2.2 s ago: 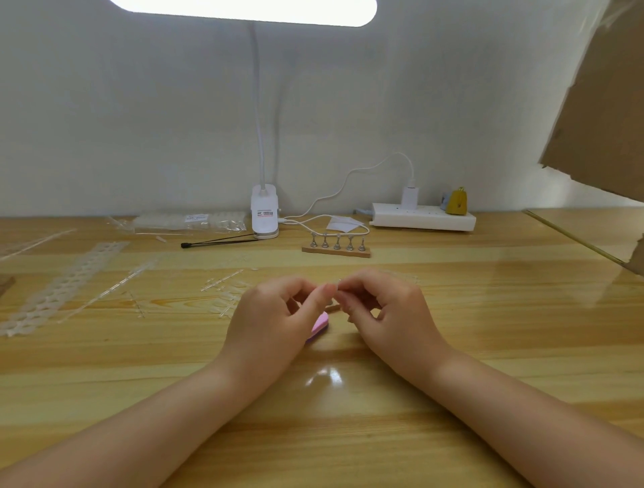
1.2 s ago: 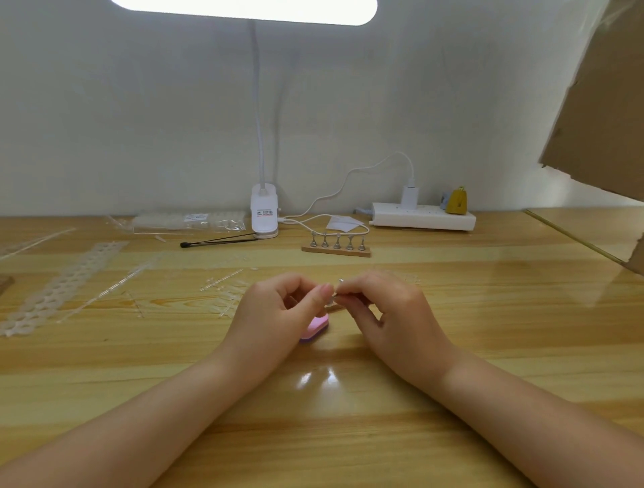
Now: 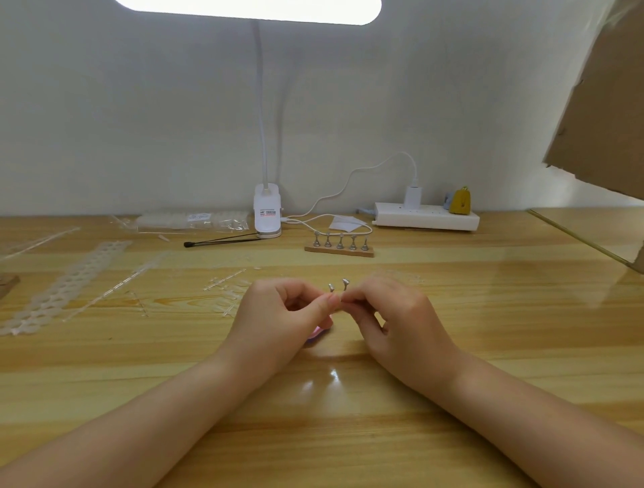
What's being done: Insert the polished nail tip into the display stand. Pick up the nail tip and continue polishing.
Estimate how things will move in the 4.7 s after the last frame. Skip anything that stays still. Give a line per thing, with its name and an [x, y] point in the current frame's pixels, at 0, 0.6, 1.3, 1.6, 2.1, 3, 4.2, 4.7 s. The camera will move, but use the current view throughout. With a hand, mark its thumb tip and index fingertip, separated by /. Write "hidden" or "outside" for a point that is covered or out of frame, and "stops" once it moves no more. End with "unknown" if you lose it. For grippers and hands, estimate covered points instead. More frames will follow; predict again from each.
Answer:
short clear strip of nail tips: [227, 287] [227, 287] hidden hidden hidden [327, 260] [333, 277] [282, 277]
clear artificial nail tip: [344, 285] [355, 278] [359, 280] [359, 280] [359, 280] hidden hidden hidden
left hand: [339, 295]/[338, 307] [306, 268]/[324, 281] [275, 301]/[246, 295] [271, 289]/[258, 280] [227, 271]/[232, 278] [325, 280]/[314, 238] [314, 287]/[310, 293] [277, 274]/[262, 252]
right hand: [346, 306]/[342, 301] [355, 283]/[356, 293] [357, 284]/[366, 305] [352, 289]/[354, 290] [350, 294]/[354, 301] [333, 291]/[328, 296] [329, 294]/[331, 305] [338, 293]/[334, 291]

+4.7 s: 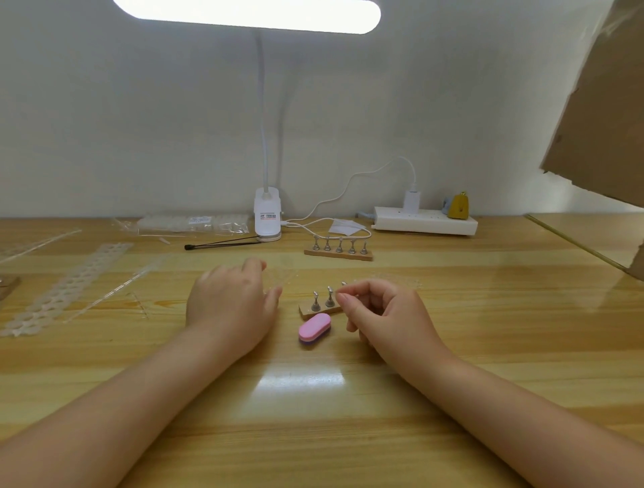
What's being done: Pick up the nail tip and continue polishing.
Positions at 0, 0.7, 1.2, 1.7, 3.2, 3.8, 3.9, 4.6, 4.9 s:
pink and purple nail buffer: [315, 328] [315, 325] [331, 279] [346, 299] [322, 288] [318, 284] [328, 277] [349, 301] [350, 304]
clear artificial nail tip: [335, 291] [344, 282] [337, 290] hidden [349, 277] [350, 279] [347, 278] hidden hidden
left hand: [277, 277]/[263, 255] [331, 312]/[314, 306] [334, 280]/[340, 271] [344, 295]/[343, 276] [328, 290]/[330, 265] [328, 287]/[326, 264] [329, 281]/[332, 256] [346, 299]/[352, 280] [344, 298]/[350, 285]
right hand: [337, 296]/[333, 294] [341, 284]/[339, 288] [337, 290]/[333, 294] [345, 288]/[335, 299] [349, 276]/[342, 293] [349, 280]/[342, 295] [346, 281]/[338, 294] [337, 295]/[343, 300] [336, 289]/[346, 299]

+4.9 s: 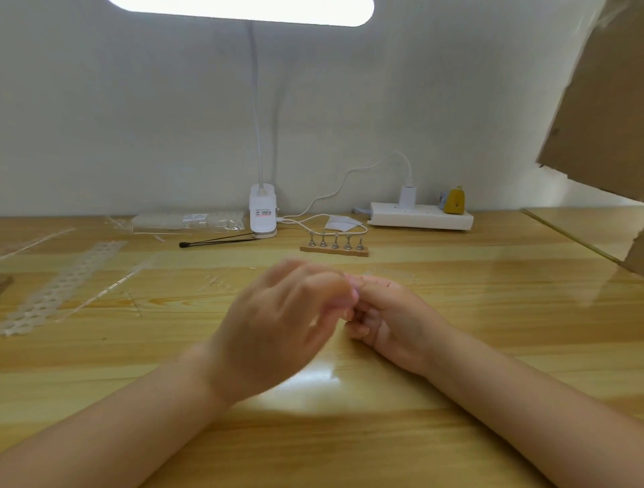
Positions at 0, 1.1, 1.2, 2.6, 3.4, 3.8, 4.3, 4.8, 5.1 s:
pink and purple nail buffer: [343, 299] [338, 291] [319, 294] [317, 284] [340, 284] [348, 292] [323, 282] [351, 291] [354, 290]
clear artificial nail tip: hidden hidden [344, 277] [332, 287] hidden hidden [342, 280] hidden hidden
left hand: [339, 293]/[344, 280] [337, 294]/[337, 279] [326, 289]/[324, 277] [319, 288]/[316, 272] [334, 286]/[331, 282] [338, 293]/[336, 293] [324, 287]/[315, 284] [339, 291]/[332, 292] [338, 289]/[337, 292]
right hand: [331, 285]/[340, 295] [338, 282]/[333, 287] [343, 280]/[339, 287] [335, 292]/[325, 296] [341, 285]/[331, 288] [340, 288]/[331, 290] [343, 284]/[337, 294] [339, 290]/[331, 295] [339, 290]/[331, 295]

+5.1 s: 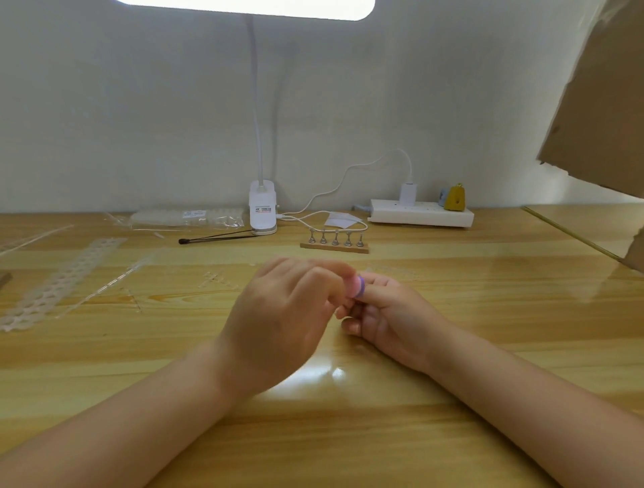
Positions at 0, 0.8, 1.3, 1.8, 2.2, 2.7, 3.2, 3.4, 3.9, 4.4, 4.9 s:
pink and purple nail buffer: [354, 286] [316, 275] [360, 293] [321, 273] [324, 273] [362, 302] [322, 273] [342, 287] [325, 271] [362, 293] [325, 276]
left hand: [338, 285]/[337, 288] [310, 275]/[308, 276] [344, 291]/[347, 290] [318, 273]/[316, 274] [317, 271]/[319, 274] [345, 292]/[346, 304] [317, 271]/[314, 276] [335, 285]/[333, 287] [326, 274]/[316, 271] [351, 294]/[348, 292] [321, 278]/[319, 275]

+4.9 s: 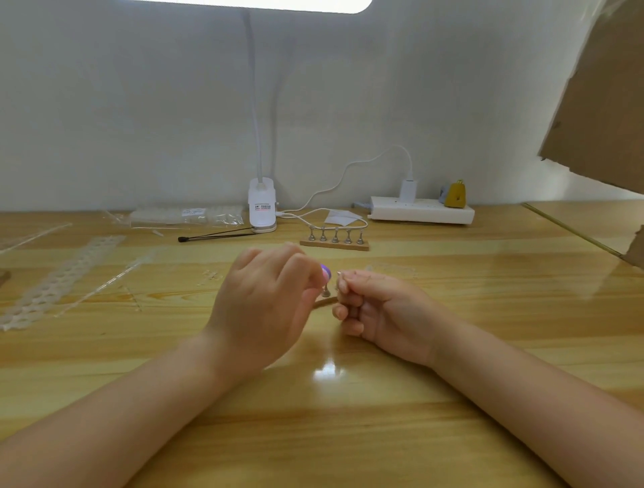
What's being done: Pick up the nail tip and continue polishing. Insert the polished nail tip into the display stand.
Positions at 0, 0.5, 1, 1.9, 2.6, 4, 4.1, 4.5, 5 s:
pink and purple nail buffer: [325, 274] [346, 280] [323, 272] [333, 278] [327, 276] [311, 285] [314, 296] [322, 327] [322, 327]
clear artificial nail tip: [341, 274] [341, 274] [341, 274] hidden [338, 279] [347, 270] [351, 267] [334, 279] [296, 275]
left hand: [321, 276]/[319, 273] [337, 281]/[332, 282] [317, 275]/[315, 276] [325, 280]/[327, 279] [323, 275]/[321, 279] [309, 283]/[306, 280] [315, 294]/[314, 287] [347, 306]/[330, 253] [315, 281]/[290, 244]
right hand: [342, 280]/[341, 291] [340, 285]/[333, 290] [340, 282]/[340, 292] [337, 284]/[335, 289] [337, 287]/[339, 297] [344, 270]/[343, 287] [347, 262]/[346, 282] [331, 277]/[329, 300] [341, 270]/[339, 284]

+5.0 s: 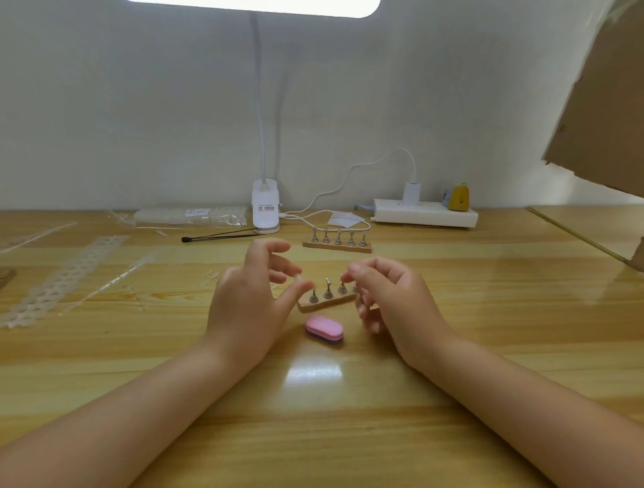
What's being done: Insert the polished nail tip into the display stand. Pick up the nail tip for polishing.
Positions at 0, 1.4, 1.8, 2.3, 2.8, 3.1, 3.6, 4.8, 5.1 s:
small metal nail holder peg: [342, 287] [336, 290] [332, 289] [333, 291] [350, 280] [359, 274] [374, 265] [348, 288] [348, 288]
clear artificial nail tip: [299, 277] [327, 283] [327, 286] [328, 289] [347, 276] [358, 269] [374, 258] [348, 279] [348, 279]
left hand: [318, 282]/[293, 245] [345, 292]/[319, 246] [345, 296]/[320, 248] [344, 304]/[321, 254] [337, 287]/[315, 251] [337, 293]/[316, 266] [313, 259]/[303, 253] [272, 277]/[255, 249] [272, 280]/[267, 245]
right hand: [344, 271]/[342, 286] [334, 295]/[333, 293] [332, 297]/[327, 296] [336, 295]/[327, 294] [336, 293]/[334, 291] [342, 296]/[338, 294] [364, 268]/[366, 269] [360, 276]/[364, 273] [354, 285]/[357, 275]

